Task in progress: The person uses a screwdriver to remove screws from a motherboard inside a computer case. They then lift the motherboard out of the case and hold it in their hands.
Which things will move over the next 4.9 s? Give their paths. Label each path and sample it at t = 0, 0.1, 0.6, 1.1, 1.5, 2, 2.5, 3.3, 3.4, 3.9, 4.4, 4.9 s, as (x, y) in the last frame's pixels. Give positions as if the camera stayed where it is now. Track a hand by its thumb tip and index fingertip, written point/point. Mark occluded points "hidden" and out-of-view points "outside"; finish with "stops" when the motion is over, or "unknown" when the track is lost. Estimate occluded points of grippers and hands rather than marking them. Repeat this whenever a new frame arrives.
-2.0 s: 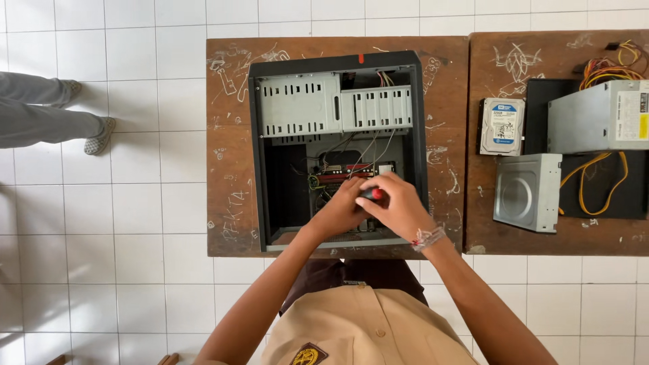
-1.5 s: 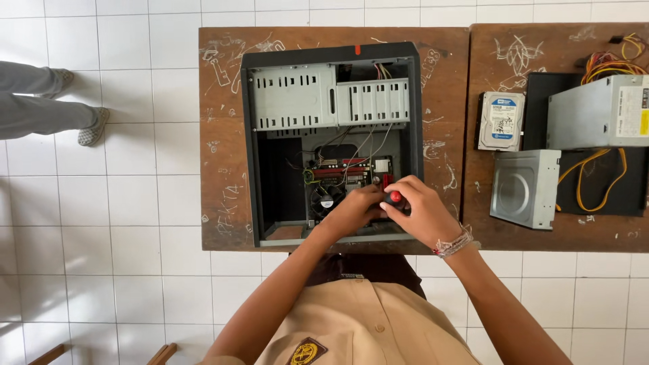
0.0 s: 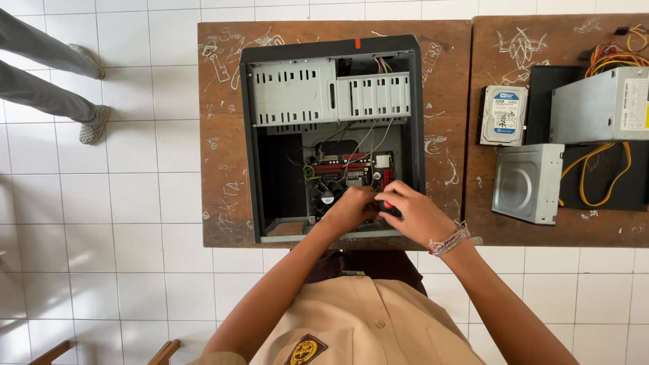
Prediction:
black and red screwdriver: (384, 206) (384, 207) (380, 208) (382, 205) (381, 202) (381, 208) (385, 207) (385, 203) (382, 200) (363, 181) (351, 175) (339, 173)
left hand: (378, 215)/(381, 205) (377, 217)/(382, 206) (375, 218)/(376, 203) (379, 217)/(379, 208) (376, 210)/(377, 203) (376, 215)/(380, 209) (378, 214)/(383, 207) (382, 210)/(387, 200) (382, 211)/(385, 197) (366, 188)/(364, 169) (352, 184)/(351, 165) (339, 183)/(338, 164)
right hand: (383, 214)/(379, 201) (383, 217)/(378, 205) (380, 218)/(377, 208) (383, 214)/(381, 202) (379, 215)/(379, 196) (384, 214)/(377, 207) (386, 212)/(380, 204) (386, 211)/(381, 194) (385, 210)/(382, 186) (376, 210)/(380, 205) (370, 205)/(376, 207) (375, 200)/(376, 206)

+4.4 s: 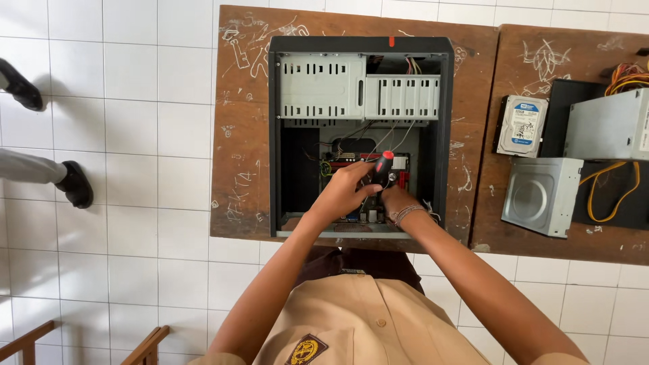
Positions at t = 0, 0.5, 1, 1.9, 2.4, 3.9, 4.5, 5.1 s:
black and red screwdriver: (378, 175) (365, 173) (357, 168) (383, 253) (480, 295) outside outside outside
small metal screw: hidden hidden hidden (424, 250) (527, 294) outside outside (566, 194)
left hand: (379, 185)/(379, 166) (365, 183)/(364, 164) (361, 180)/(366, 166) (419, 258)/(416, 246) (524, 301)/(516, 285) outside outside outside
right hand: (383, 206)/(389, 208) (388, 201)/(389, 208) (381, 189)/(384, 187) (433, 265)/(422, 254) (540, 309)/(527, 297) outside outside (567, 200)/(567, 194)

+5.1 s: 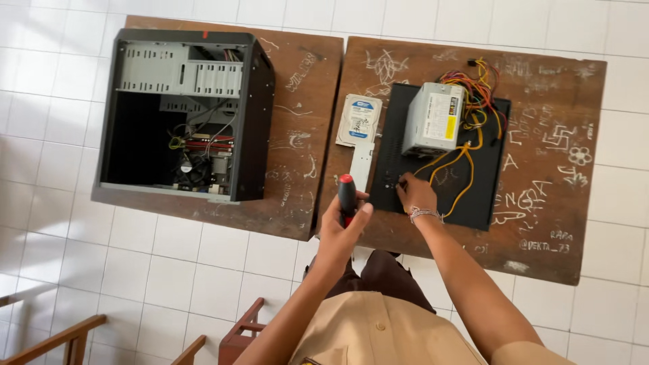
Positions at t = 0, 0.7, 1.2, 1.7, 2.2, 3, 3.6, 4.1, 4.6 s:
black and red screwdriver: (348, 202) (401, 224) (212, 213) (144, 189) (90, 144) (181, 145) (178, 145) (177, 142) (159, 128)
motherboard with CPU fan: (206, 164) (206, 164) (206, 164) (206, 164) (206, 164) (219, 166) (211, 162) (213, 162) (199, 147)
left hand: (368, 206)/(367, 199) (413, 231)/(424, 217) (215, 223)/(225, 202) (144, 207)/(150, 186) (97, 158)/(102, 141) (182, 151)/(185, 150) (179, 150)/(180, 153) (176, 147)/(179, 152) (162, 126)/(166, 132)
right hand: (398, 188)/(400, 182) (420, 225)/(420, 203) (220, 224)/(226, 203) (130, 198)/(141, 178) (75, 144)/(83, 126) (221, 154)/(255, 157) (222, 151)/(241, 158) (226, 155)/(245, 160) (210, 138)/(237, 137)

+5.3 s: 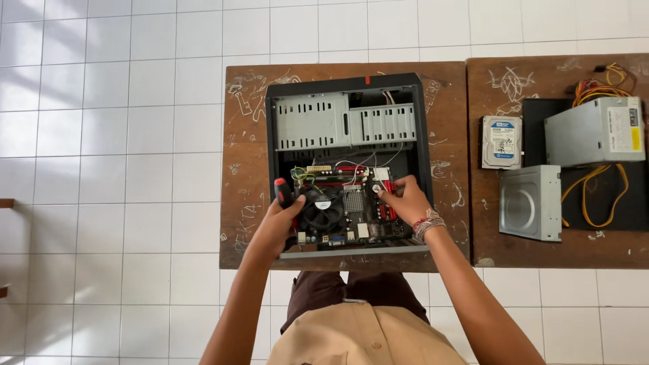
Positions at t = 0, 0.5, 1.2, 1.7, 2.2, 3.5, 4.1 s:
black and red screwdriver: (285, 199) (282, 199) (293, 252) (226, 273) (242, 212) (321, 235) (382, 241)
motherboard with CPU fan: (347, 207) (352, 209) (371, 247) (317, 266) (357, 179) (411, 212) (467, 229)
left hand: (305, 195)/(301, 195) (301, 191)/(303, 194) (306, 244)/(309, 237) (243, 262)/(250, 255) (264, 194)/(259, 171) (338, 228)/(328, 184) (408, 240)/(394, 196)
right hand: (379, 193)/(397, 185) (412, 182)/(408, 190) (417, 238)/(433, 215) (366, 265)/(384, 234) (415, 196)/(469, 160) (456, 212)/(461, 197) (514, 235)/(521, 219)

